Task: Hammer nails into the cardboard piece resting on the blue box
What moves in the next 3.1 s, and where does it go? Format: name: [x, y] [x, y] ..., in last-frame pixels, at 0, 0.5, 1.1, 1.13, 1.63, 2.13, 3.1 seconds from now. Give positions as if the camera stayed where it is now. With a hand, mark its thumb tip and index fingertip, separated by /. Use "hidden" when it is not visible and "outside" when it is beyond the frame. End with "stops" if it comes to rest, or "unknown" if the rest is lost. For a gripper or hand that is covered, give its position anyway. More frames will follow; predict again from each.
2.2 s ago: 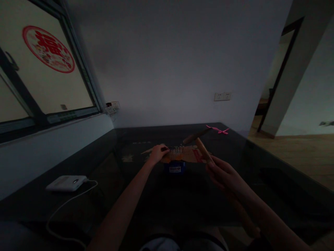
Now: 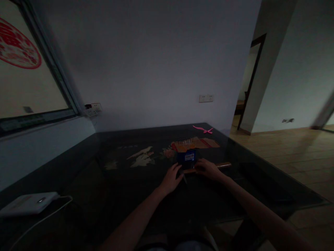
blue box: [187, 157] [187, 157] [192, 157] [193, 157] stops
torn cardboard piece: [195, 144] [195, 144] [199, 145] [200, 146] stops
left hand: [183, 174]/[182, 165] [184, 173]/[182, 164] [186, 163]/[184, 155] [187, 163]/[185, 156] [186, 176]/[184, 164] [188, 182]/[185, 167] [172, 164]/[174, 163]
right hand: [198, 172]/[195, 169] [196, 169]/[194, 166] [200, 158]/[197, 153] [201, 158]/[198, 153] [205, 170]/[205, 163] [207, 168]/[209, 165] [206, 168]/[207, 165]

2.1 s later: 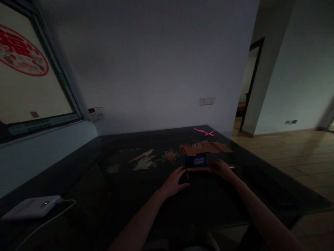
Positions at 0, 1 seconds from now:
left hand: [190, 186]/[187, 170] [174, 167]/[176, 166]

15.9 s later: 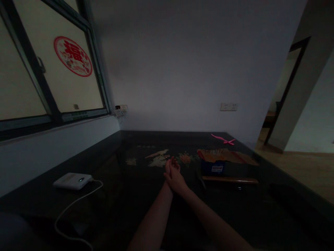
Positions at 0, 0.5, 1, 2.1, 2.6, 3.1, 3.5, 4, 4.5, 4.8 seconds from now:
blue box: [214, 168] [214, 168] [214, 168] hidden [188, 166] [182, 172] [182, 180] stops
torn cardboard piece: [224, 156] [224, 156] [224, 156] hidden [196, 154] [193, 159] [193, 167] stops
right hand: [165, 174]/[169, 162] [164, 180]/[166, 168] [172, 196]/[169, 183] unknown

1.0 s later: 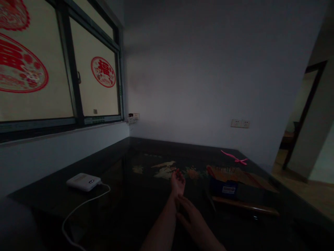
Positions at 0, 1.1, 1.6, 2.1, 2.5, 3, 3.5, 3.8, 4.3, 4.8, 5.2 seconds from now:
blue box: [224, 188] hidden [196, 182] [190, 188] [189, 197] stops
torn cardboard piece: [238, 178] hidden [205, 169] [202, 175] [202, 183] [205, 185] stops
small metal nail: hidden hidden hidden hidden hidden hidden hidden [184, 174] [185, 172] [185, 174] [173, 167]

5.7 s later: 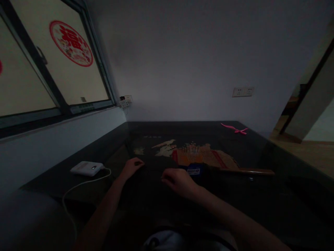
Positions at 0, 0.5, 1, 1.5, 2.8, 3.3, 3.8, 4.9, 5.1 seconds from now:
left hand: [143, 164]/[144, 164] [146, 164]/[147, 164] [146, 163]/[147, 164] [153, 155]/[155, 153] [164, 146]/[165, 146] [141, 162]/[142, 160] [142, 163]/[145, 162] [145, 163]/[149, 162] [146, 162]/[149, 162]
right hand: [165, 179]/[164, 179] [148, 172]/[148, 168] [151, 169]/[151, 167] [180, 155]/[179, 155] [201, 146]/[199, 145] [161, 188]/[158, 188] [157, 166]/[154, 167] [158, 165]/[154, 165] [153, 168]/[149, 167]

